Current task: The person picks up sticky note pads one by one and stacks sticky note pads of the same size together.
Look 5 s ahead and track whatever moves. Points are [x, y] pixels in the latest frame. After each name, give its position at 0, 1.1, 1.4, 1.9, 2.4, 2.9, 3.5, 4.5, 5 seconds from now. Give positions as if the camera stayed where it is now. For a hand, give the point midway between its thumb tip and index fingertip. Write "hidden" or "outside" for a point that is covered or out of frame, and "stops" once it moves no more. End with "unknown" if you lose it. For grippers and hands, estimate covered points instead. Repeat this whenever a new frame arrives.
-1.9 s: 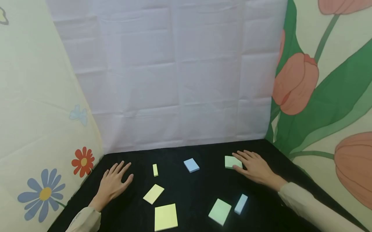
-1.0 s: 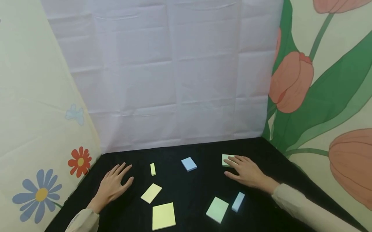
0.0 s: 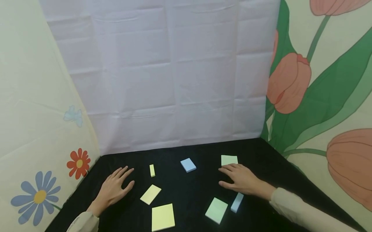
left hand: [141, 176] [146, 181] [147, 181] [151, 184] unknown
right hand: [227, 177] [224, 192] [224, 194] [224, 199] [222, 202] [223, 205] [221, 207] [220, 211] [220, 212]

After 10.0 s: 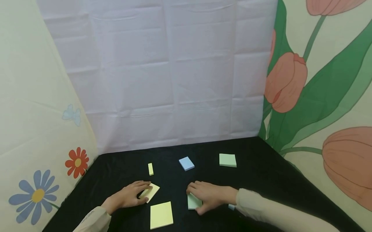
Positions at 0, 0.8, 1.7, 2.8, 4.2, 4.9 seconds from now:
green rectangular sticky note pad: [195, 200] [187, 198] [182, 194] stops
right hand: [198, 203] [193, 202] [189, 198] [185, 196] [191, 195] [191, 195]

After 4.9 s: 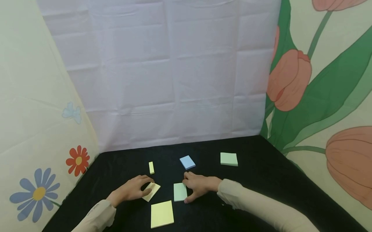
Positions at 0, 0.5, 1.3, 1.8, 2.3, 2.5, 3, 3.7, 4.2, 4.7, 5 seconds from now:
left hand: [161, 186] [160, 183] [159, 187] [158, 187] [158, 188] [158, 188] [157, 187] [159, 186] [155, 183] stops

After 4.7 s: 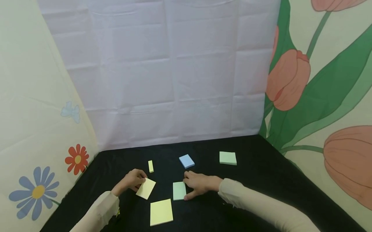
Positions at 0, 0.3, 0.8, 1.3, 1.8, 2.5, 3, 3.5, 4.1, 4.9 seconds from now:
yellow rectangular sticky note pad: [146, 188] [146, 188] [147, 187] [154, 184] [162, 184] [169, 184] [173, 185] [175, 187] [177, 188] [179, 190]
left hand: [153, 180] [152, 181] [153, 179] [159, 177] [166, 177] [173, 179] [177, 179] [179, 182] [181, 183] [182, 185]

